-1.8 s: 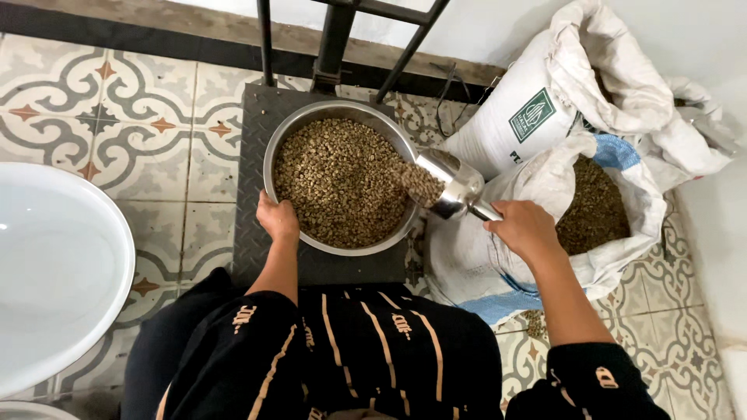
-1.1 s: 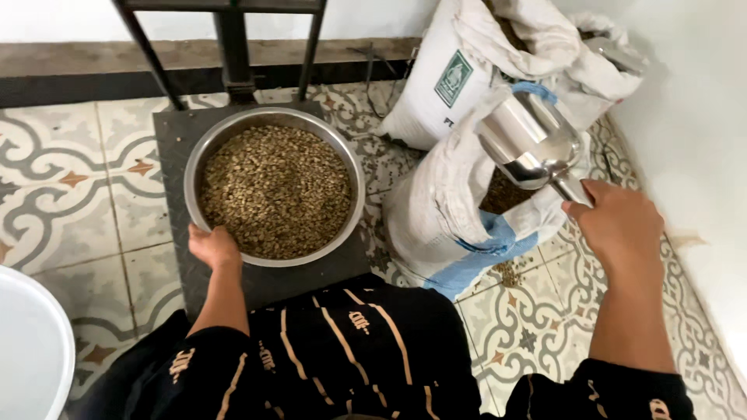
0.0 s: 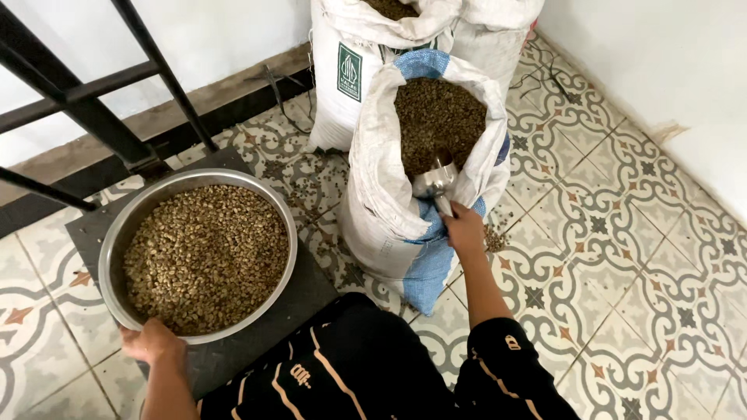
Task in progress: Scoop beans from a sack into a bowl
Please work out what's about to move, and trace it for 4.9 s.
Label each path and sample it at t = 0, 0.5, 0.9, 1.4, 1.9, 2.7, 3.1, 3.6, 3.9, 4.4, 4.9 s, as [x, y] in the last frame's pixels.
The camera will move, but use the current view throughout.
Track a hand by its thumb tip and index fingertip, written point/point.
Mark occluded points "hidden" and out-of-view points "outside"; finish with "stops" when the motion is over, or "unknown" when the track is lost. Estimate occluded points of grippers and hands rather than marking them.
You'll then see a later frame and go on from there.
metal scoop: [435, 181] [439, 164] [322, 222] [259, 226] [289, 140] [440, 186] [433, 182] [444, 159] [408, 168] [298, 268] [270, 191]
left hand: [159, 328]/[130, 309] [163, 309]/[128, 315] [165, 312]/[148, 308] [165, 310]/[140, 307] [163, 314]/[143, 308] [156, 326]/[133, 313] [150, 328]/[134, 317] [159, 313]/[124, 313] [162, 312]/[142, 307] [161, 310]/[132, 313] [166, 310]/[144, 306]
right hand: [443, 214]/[442, 207] [467, 232]/[472, 211] [391, 262]/[386, 232] [315, 245]/[312, 220] [358, 196]/[357, 160] [459, 203]/[464, 204] [439, 212]/[444, 206] [462, 222]/[470, 204] [460, 240]/[461, 214] [360, 280]/[356, 261] [315, 214]/[321, 191]

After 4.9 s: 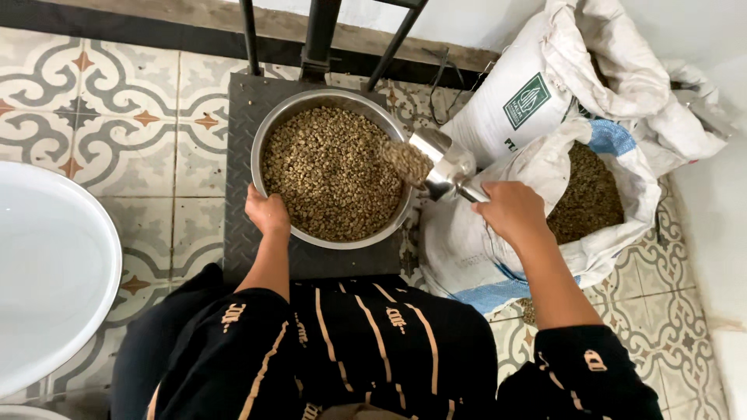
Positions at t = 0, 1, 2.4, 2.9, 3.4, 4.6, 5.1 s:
metal scoop: [441, 165] [600, 270] [596, 223] [403, 199] [487, 136] [555, 236] [594, 235]
left hand: [273, 198]/[257, 183] [260, 206]/[236, 180] [265, 194]/[241, 179] [268, 196]/[251, 180] [265, 195]/[247, 180] [258, 201]/[247, 180] [256, 187]/[231, 174]
right hand: [471, 208]/[479, 192] [632, 298]/[634, 305] [589, 304]/[606, 286] [449, 244]/[451, 221] [524, 215]/[536, 186] [541, 268]/[536, 269] [573, 300]/[585, 290]

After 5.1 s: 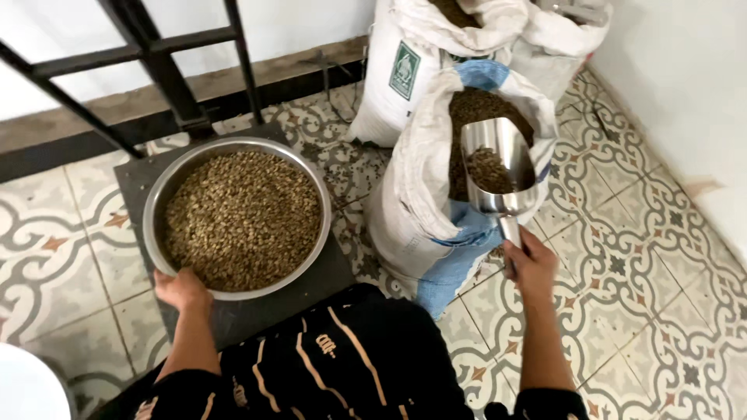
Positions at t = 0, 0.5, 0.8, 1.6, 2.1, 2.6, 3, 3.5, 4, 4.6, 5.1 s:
metal scoop: [500, 173] [329, 228] [264, 213] [511, 142] [487, 199] [476, 172] [492, 173] [301, 235] [239, 189] [500, 164] [472, 192]
left hand: [181, 264]/[150, 263] [189, 268]/[168, 259] [193, 265]/[168, 259] [185, 273]/[169, 262] [185, 275]/[161, 251] [184, 275]/[167, 257] [192, 265]/[163, 258] [191, 266]/[172, 258] [189, 266]/[174, 257] [184, 278]/[157, 272] [193, 297]/[174, 286]
right hand: [505, 243]/[514, 227] [394, 261]/[390, 235] [317, 241]/[320, 218] [534, 204]/[549, 211] [507, 224]/[515, 216] [474, 222]/[476, 217] [505, 246]/[515, 229] [362, 261]/[359, 234] [299, 219]/[302, 192] [534, 209]/[549, 219] [489, 217]/[495, 209]

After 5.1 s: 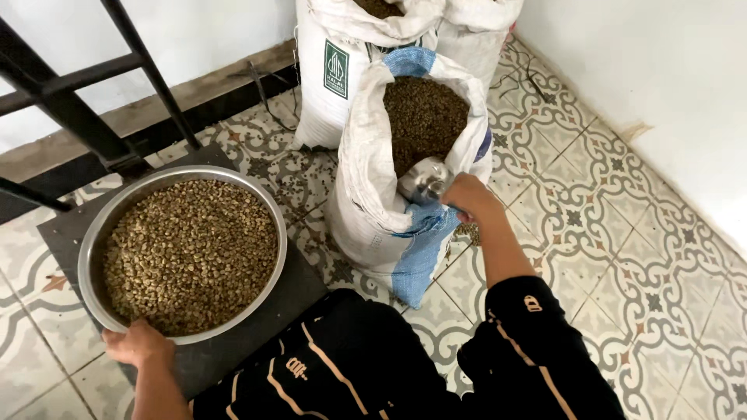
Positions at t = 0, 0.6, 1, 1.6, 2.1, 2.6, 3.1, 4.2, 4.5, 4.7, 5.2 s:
metal scoop: [425, 181] [424, 156] [433, 153] [281, 266] [261, 194] [442, 163] [424, 178] [427, 165] [305, 238] [288, 242] [246, 179]
left hand: [163, 346]/[140, 339] [144, 324]/[114, 315] [148, 315]/[120, 311] [147, 315]/[121, 313] [149, 314]/[125, 310] [142, 327]/[122, 317] [142, 327]/[119, 312] [147, 314]/[122, 309] stops
right hand: [445, 203]/[449, 193] [432, 213]/[437, 195] [460, 228]/[468, 204] [343, 272]/[335, 253] [319, 209]/[321, 188] [475, 188]/[496, 209] [441, 203]/[447, 198] [466, 236]/[469, 212] [376, 264]/[370, 238] [342, 260]/[343, 237] [308, 211]/[312, 184]

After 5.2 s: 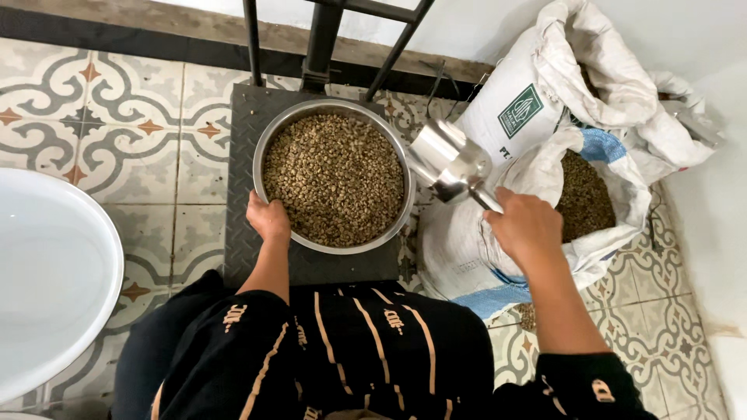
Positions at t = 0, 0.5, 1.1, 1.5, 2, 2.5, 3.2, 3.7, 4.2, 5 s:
metal scoop: [451, 161] [610, 242] [548, 242] [558, 231] [578, 247] [429, 223] [551, 184] [566, 259] [549, 241] [513, 230]
left hand: [274, 204]/[260, 189] [264, 207]/[254, 190] [262, 213]/[251, 189] [261, 207]/[252, 183] [263, 203]/[238, 186] [265, 201]/[248, 186] [260, 206]/[257, 195] [259, 208]/[256, 192] [259, 207]/[248, 183] [257, 199]/[238, 184]
right hand: [486, 217]/[495, 197] [629, 290]/[634, 305] [540, 269]/[544, 278] [534, 278]/[545, 269] [561, 316]/[575, 303] [473, 270]/[475, 249] [578, 257]/[582, 245] [585, 282]/[587, 285] [532, 273]/[531, 270] [554, 304]/[561, 276]

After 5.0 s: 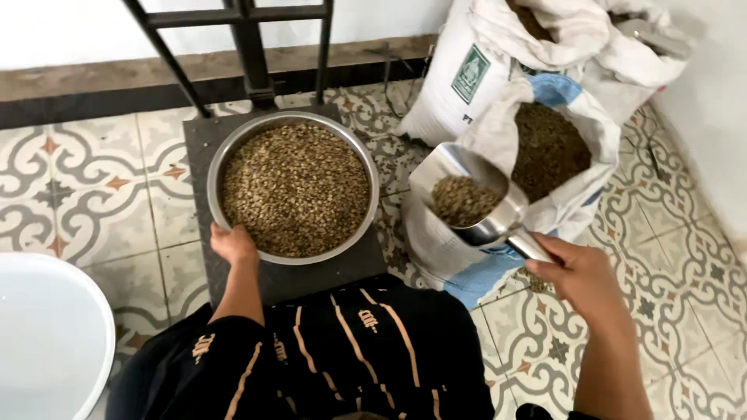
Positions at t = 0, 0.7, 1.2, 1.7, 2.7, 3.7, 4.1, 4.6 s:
metal scoop: [473, 199] [332, 166] [529, 139] [547, 222] [535, 197] [325, 186] [366, 126] [575, 192]
right hand: [527, 265]/[530, 235] [370, 204]/[378, 184] [563, 217]/[578, 195] [574, 247]/[574, 251] [527, 259]/[540, 247] [374, 221]/[376, 200] [416, 187]/[424, 157] [597, 244]/[609, 260]

